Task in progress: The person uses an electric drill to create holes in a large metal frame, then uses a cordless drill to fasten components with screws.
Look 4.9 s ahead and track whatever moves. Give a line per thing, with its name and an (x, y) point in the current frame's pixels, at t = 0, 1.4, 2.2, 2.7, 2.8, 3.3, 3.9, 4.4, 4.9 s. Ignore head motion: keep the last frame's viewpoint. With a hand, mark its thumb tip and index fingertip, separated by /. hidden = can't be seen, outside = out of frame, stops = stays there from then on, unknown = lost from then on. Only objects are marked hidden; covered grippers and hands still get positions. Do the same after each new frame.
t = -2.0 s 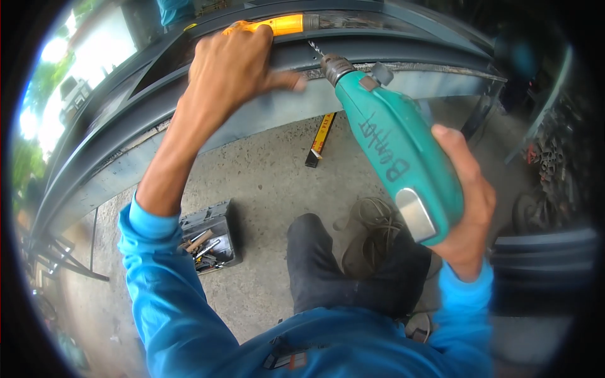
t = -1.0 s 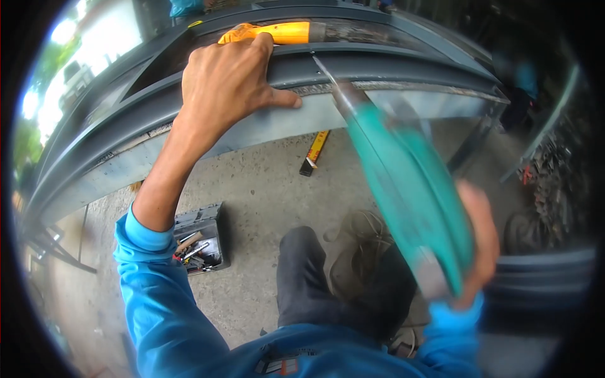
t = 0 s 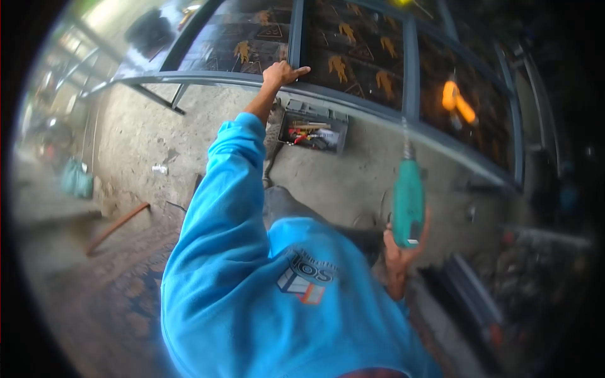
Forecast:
green corded electric drill: (408, 200) (298, 185) (299, 174) (287, 146) (290, 146) (296, 145) (309, 137) (306, 150) (303, 151)
left hand: (306, 80)/(287, 78) (306, 100)/(296, 80) (303, 98)/(299, 79) (303, 91)/(292, 83) (305, 95)/(295, 85) (298, 94)/(295, 83) (296, 93)/(298, 81) (300, 94)/(293, 83) (300, 86)/(294, 80)
right hand: (392, 237)/(423, 211) (282, 196)/(309, 192) (283, 196)/(314, 179) (271, 166)/(296, 151) (274, 165)/(298, 150) (280, 162)/(309, 152) (297, 151)/(321, 142) (292, 168)/(316, 157) (288, 168)/(313, 156)

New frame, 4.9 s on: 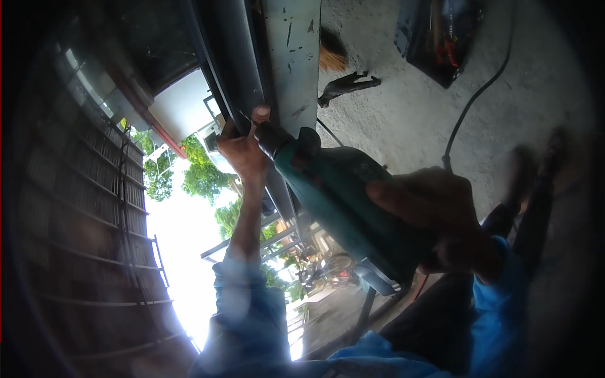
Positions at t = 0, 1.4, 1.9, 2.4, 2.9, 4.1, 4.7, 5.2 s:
green corded electric drill: (345, 206) (333, 203) (319, 199) (368, 256) hidden hidden hidden hidden
right hand: (379, 261)/(374, 186) (358, 251)/(350, 204) (348, 214)/(314, 190) (408, 315)/(384, 290) unknown

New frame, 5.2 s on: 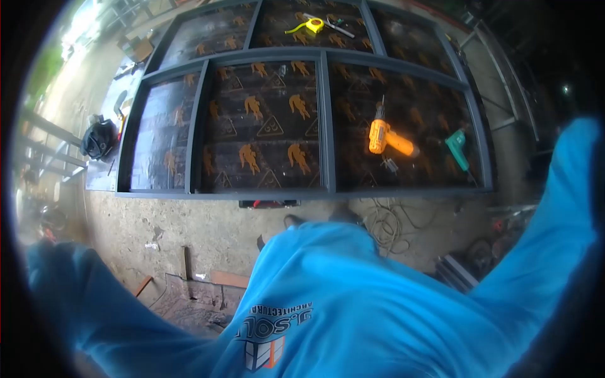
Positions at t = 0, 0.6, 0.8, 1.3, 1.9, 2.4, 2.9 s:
dark gray metal crossbar: (326, 123) (326, 123) (326, 123) (335, 113) (324, 115) (287, 106) (287, 106)
left hand: (57, 195)/(55, 156) (50, 146)/(43, 115) (60, 141)/(51, 120) (196, 158)/(189, 161) (198, 156)/(188, 152) (170, 185)/(164, 199) (169, 186)/(163, 199)

